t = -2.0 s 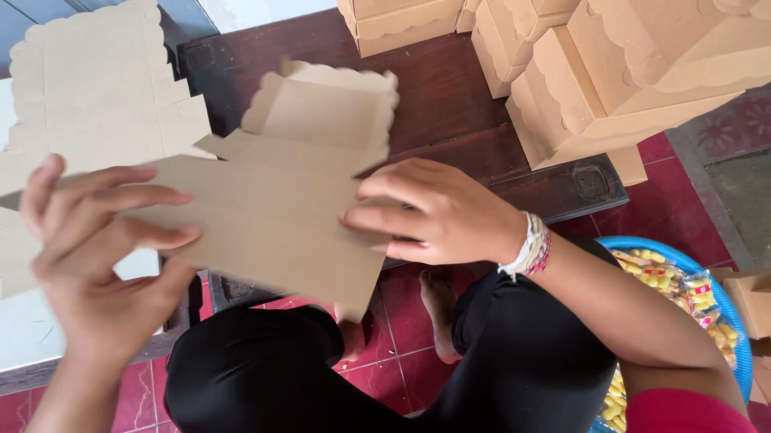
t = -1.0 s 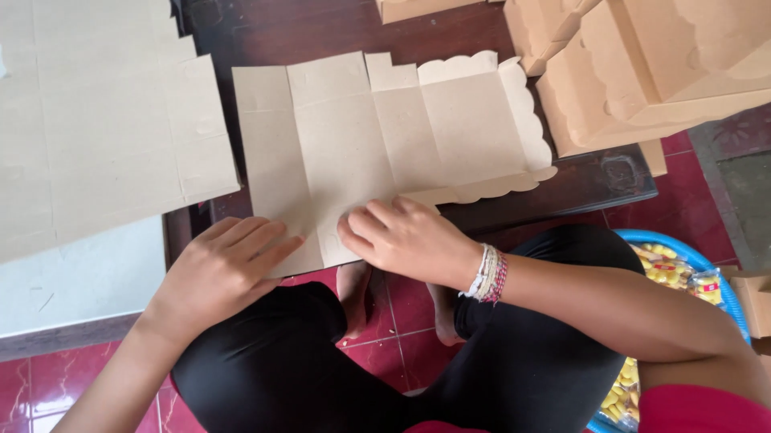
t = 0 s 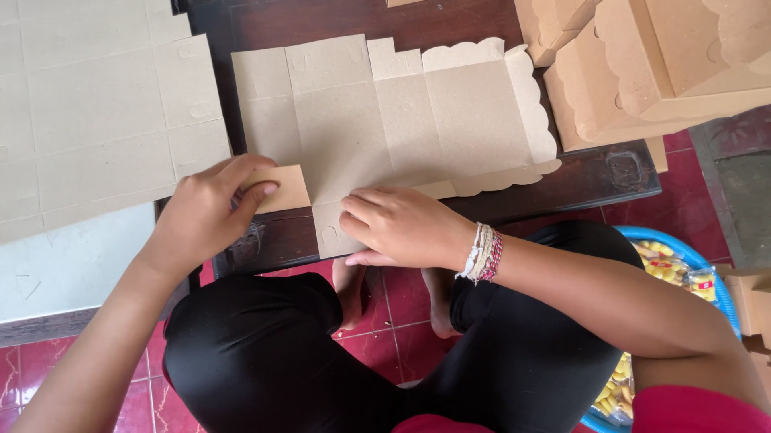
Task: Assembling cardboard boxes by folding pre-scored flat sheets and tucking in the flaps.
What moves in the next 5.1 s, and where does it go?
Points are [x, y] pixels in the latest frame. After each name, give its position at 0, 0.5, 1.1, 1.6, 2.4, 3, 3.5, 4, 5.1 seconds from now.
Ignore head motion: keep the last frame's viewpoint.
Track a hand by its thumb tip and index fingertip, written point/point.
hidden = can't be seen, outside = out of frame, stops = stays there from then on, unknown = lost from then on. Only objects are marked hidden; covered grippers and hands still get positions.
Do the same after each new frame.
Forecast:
left hand: [269, 187]/[277, 169] [276, 174]/[267, 155] [274, 174]/[271, 150] [296, 200]/[285, 179] [279, 207]/[281, 188] [278, 208]/[271, 198] [279, 206]/[272, 199] [269, 214]/[263, 206] [257, 77]/[245, 27]
right hand: [352, 260]/[357, 224] [349, 220]/[339, 214] [329, 205]/[314, 206] [331, 196]/[318, 205] [338, 196]/[318, 206] [306, 210]/[297, 213] [332, 212]/[315, 208] [339, 201]/[306, 202] [348, 202]/[335, 203]

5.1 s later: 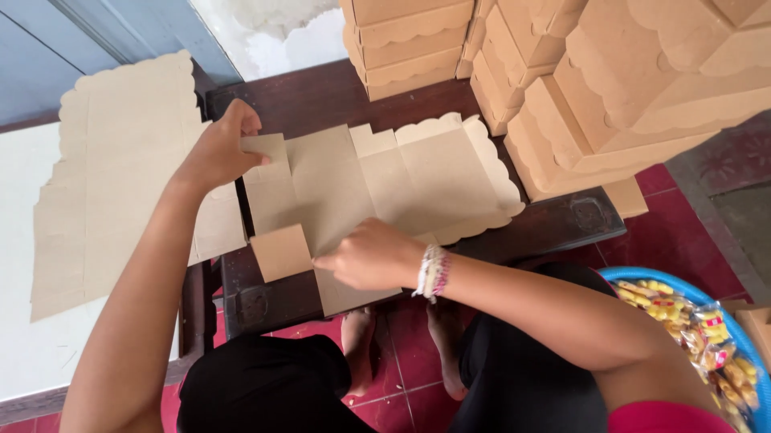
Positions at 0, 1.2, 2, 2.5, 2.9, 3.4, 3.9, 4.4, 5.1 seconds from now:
scalloped cardboard box blank: [371, 198] [106, 304] [252, 217] [256, 210] stops
left hand: [264, 164]/[254, 128] [306, 250]/[337, 273] [348, 240]/[347, 248] [385, 250]/[361, 220] [375, 254]/[358, 189] [369, 230]/[359, 186] [355, 205]/[348, 179] [350, 204]/[342, 160] [347, 208]/[368, 199]
right hand: [340, 260]/[330, 262] [255, 324]/[240, 329] [389, 199]/[358, 193] [406, 215]/[389, 207] [405, 204]/[389, 207] [400, 200]/[394, 203] [385, 192]/[381, 165] [380, 190]/[382, 160] [385, 187]/[392, 182]

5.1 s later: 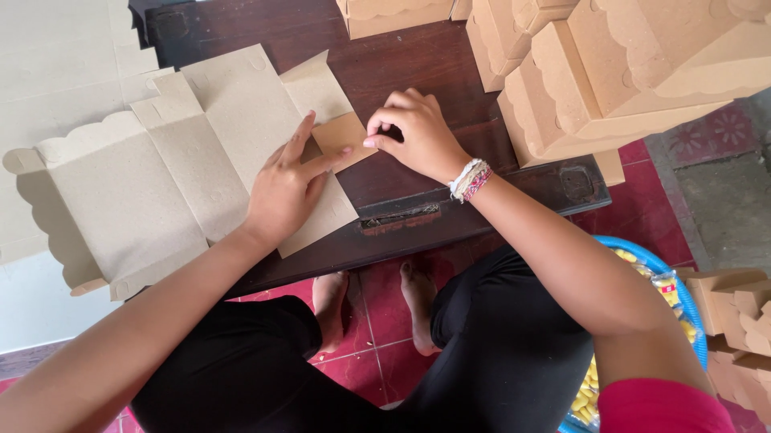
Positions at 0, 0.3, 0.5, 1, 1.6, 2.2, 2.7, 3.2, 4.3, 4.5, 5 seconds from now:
left hand: [322, 166]/[348, 156] [323, 168]/[347, 156] [322, 167]/[348, 153] [319, 166]/[348, 152] [317, 164]/[331, 146] [309, 165]/[332, 145] [309, 168]/[331, 149] [311, 163]/[330, 146] [296, 179]/[329, 145] [294, 180]/[327, 145] [331, 190]/[303, 143]
right hand: [367, 144]/[375, 138] [362, 151]/[382, 131] [359, 152]/[384, 130] [345, 159]/[369, 129] [342, 164]/[362, 120] [333, 172]/[354, 110] [329, 171]/[352, 122] [319, 175]/[342, 113] [351, 157]/[362, 64] [356, 153]/[368, 71] [368, 143]/[359, 108]

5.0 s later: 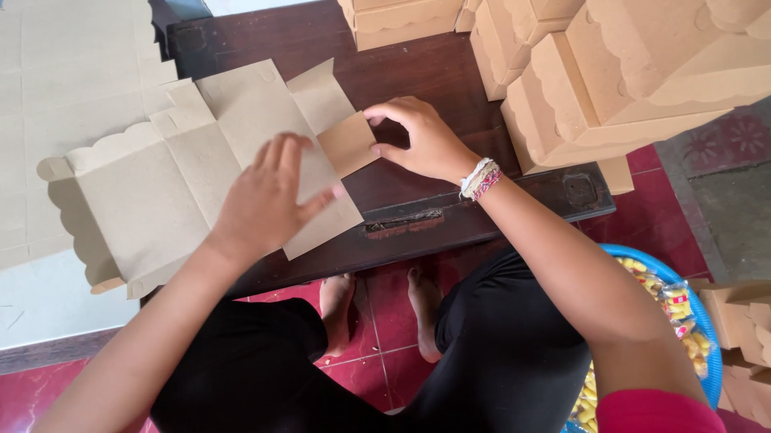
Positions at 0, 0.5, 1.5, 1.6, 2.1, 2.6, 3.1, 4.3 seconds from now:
left hand: [337, 194]/[311, 150] [340, 232]/[322, 194] [345, 181]/[328, 187] [343, 181]/[330, 188] [334, 173]/[330, 185] [315, 178]/[323, 150] [319, 173]/[335, 160] [322, 173]/[341, 159]
right hand: [373, 150]/[365, 117] [382, 155]/[380, 145] [362, 153]/[357, 160] [361, 159]/[353, 167] [346, 177]/[335, 168] [347, 180]/[346, 192] [345, 185]/[352, 195] [343, 175]/[353, 184]

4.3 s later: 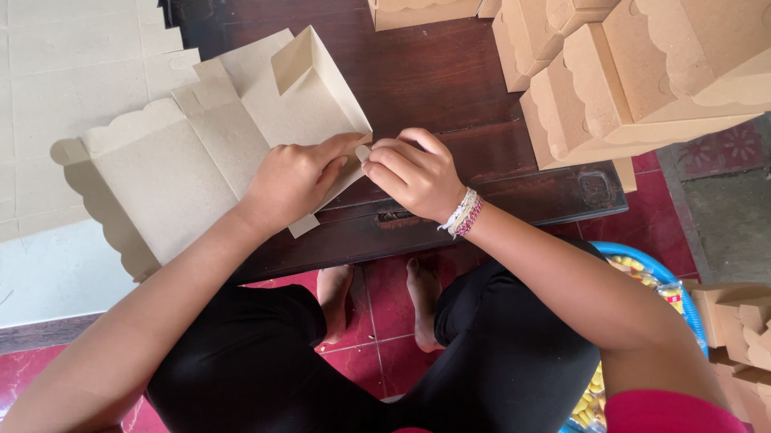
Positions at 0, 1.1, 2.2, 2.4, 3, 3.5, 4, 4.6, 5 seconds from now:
scalloped cardboard box blank: [237, 144] [238, 137] [239, 137] [241, 137] [232, 132] [234, 131] [235, 133] [227, 150] [257, 161]
left hand: [338, 157]/[358, 143] [342, 161]/[364, 143] [342, 166]/[365, 143] [341, 159]/[363, 141] [339, 158]/[357, 142] [339, 157]/[358, 142] [345, 164]/[365, 149] [340, 181]/[340, 177] [352, 235]/[352, 248]
right hand: [363, 160]/[371, 170] [369, 158]/[371, 167] [368, 151]/[372, 160] [368, 148]/[374, 159] [365, 147]/[370, 156] [368, 154]/[372, 165] [364, 143]/[368, 146] [351, 171]/[365, 165] [380, 132]/[380, 122]

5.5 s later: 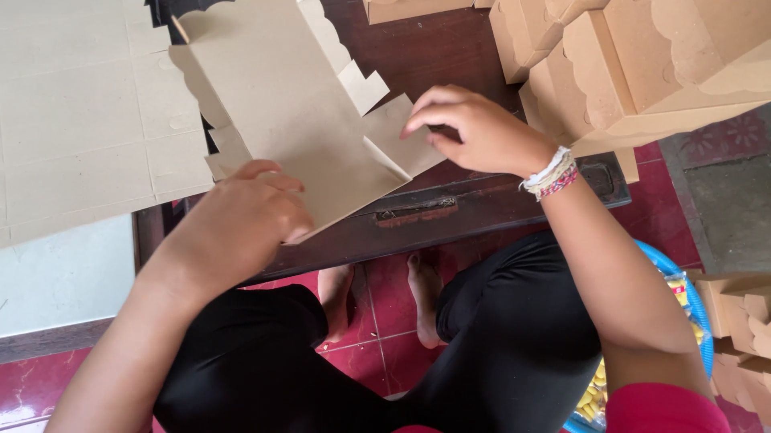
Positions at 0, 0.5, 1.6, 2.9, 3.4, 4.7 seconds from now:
scalloped cardboard box blank: [301, 126] [296, 109] [289, 131] [290, 144] [289, 144] [281, 145]
left hand: [263, 232]/[279, 251] [302, 184]/[309, 178] [305, 185]/[309, 174] [306, 201]/[316, 228] [322, 203]/[317, 242] [320, 230]/[338, 229]
right hand: [429, 137]/[405, 138] [405, 192]/[385, 174] [367, 199]/[366, 210] [345, 225]/[347, 230] [344, 224]/[346, 231] [345, 225]/[342, 227]

